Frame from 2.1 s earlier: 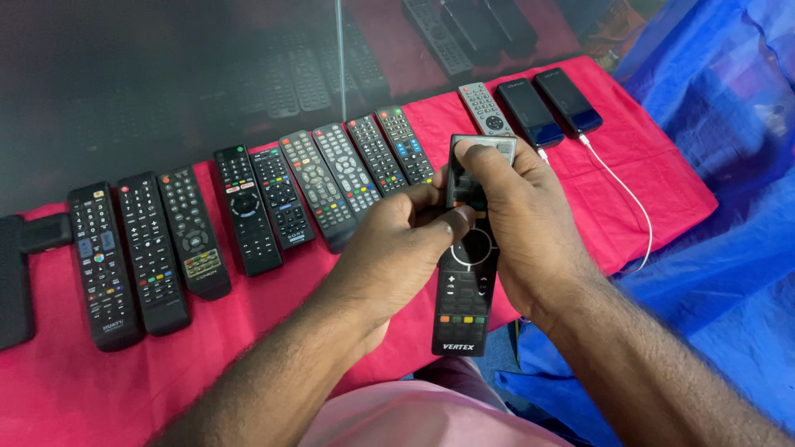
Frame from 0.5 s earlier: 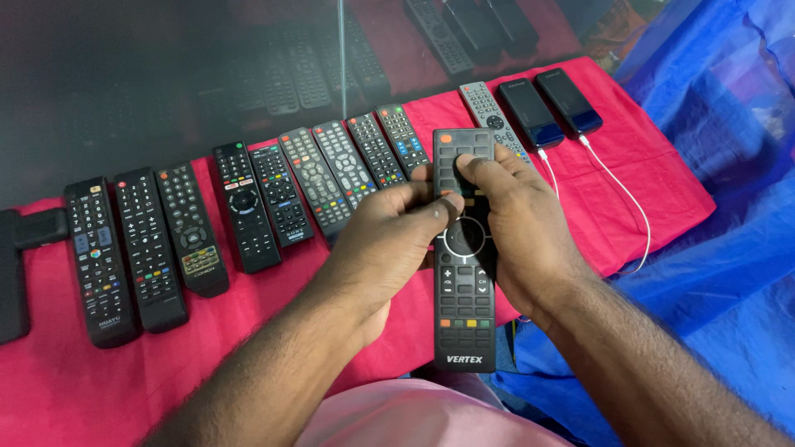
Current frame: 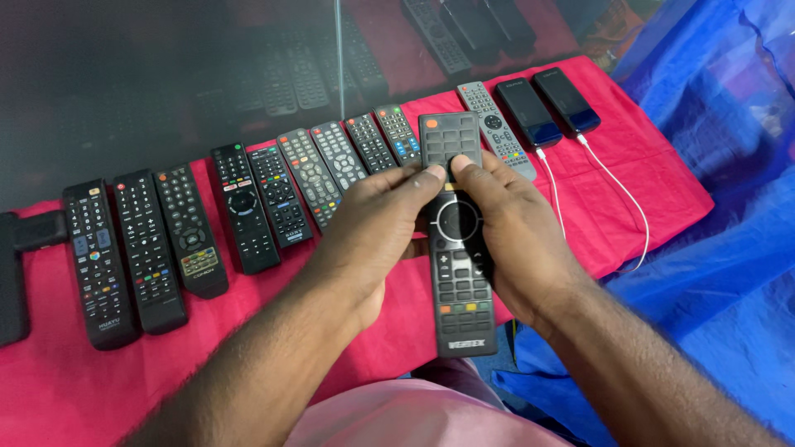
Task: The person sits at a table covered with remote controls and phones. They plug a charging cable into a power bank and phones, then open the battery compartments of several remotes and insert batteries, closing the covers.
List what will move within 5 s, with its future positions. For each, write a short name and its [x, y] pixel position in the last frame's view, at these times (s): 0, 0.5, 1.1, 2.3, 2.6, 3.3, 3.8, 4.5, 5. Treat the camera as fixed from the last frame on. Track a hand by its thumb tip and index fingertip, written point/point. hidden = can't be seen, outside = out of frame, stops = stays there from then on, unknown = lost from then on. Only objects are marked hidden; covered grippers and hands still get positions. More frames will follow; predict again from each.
black Vertex remote: [458, 228] [460, 223] [439, 203] [448, 201] [454, 193] [457, 199] [451, 221] [471, 159] [458, 137]
left hand: [435, 171]/[455, 188] [445, 183]/[458, 197] [421, 177]/[434, 183] [434, 190]/[442, 196] [437, 204]/[451, 189] [442, 224]/[455, 194] [443, 268]/[432, 221] [400, 230]/[409, 230] [394, 216]/[402, 217]
right hand: [462, 158]/[432, 158] [469, 178]/[439, 173] [450, 204]/[412, 207] [445, 217]/[415, 209] [468, 200]/[435, 196] [463, 226]/[441, 199] [450, 265]/[437, 231] [459, 190]/[492, 160] [445, 170]/[476, 135]

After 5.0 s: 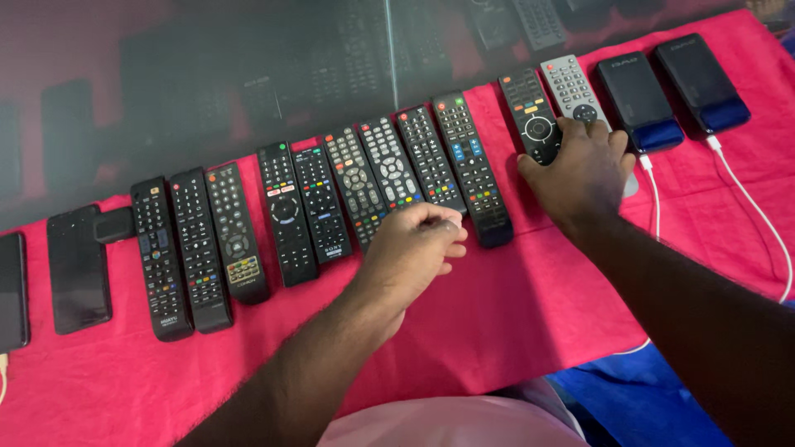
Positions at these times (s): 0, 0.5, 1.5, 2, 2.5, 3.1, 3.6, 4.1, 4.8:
black Vertex remote: [540, 135] [538, 139] [536, 154] stops
black remote with blue buttons: [472, 166] [472, 166] [488, 184] [472, 238] [465, 226] [452, 216] [457, 235] [471, 256] [445, 193]
black and red battery: hidden hidden hidden hidden [480, 184] [471, 156] [476, 169] [482, 192] [599, 163]
black and red battery: hidden hidden hidden hidden [467, 251] [453, 242] [454, 249] [460, 259] [454, 228]
left hand: [450, 223]/[461, 220] [450, 217]/[461, 217] [446, 218]/[457, 220] [481, 195]/[484, 211] [443, 154]/[494, 161] [422, 105]/[487, 129] [440, 101]/[492, 134] [458, 119]/[505, 149] [425, 100]/[487, 111]
right hand: [520, 161]/[565, 119] [515, 160]/[553, 123] [488, 195]/[496, 199] [460, 248]/[492, 219] [431, 301]/[479, 211] [483, 215]/[492, 169] [511, 171]/[513, 134] [483, 156]/[520, 163] [618, 131]/[597, 130]

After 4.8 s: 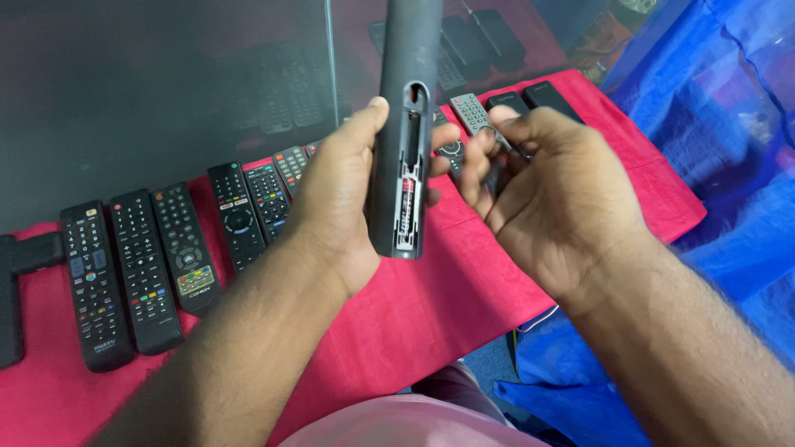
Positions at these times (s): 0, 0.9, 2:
black remote with blue buttons: [406, 122] [397, 105] [399, 93]
left hand: [374, 105]/[420, 115] [364, 86]/[403, 112] [359, 57]/[414, 68]
right hand: [511, 119]/[498, 119] [402, 186]/[414, 171] [484, 155]/[487, 181]

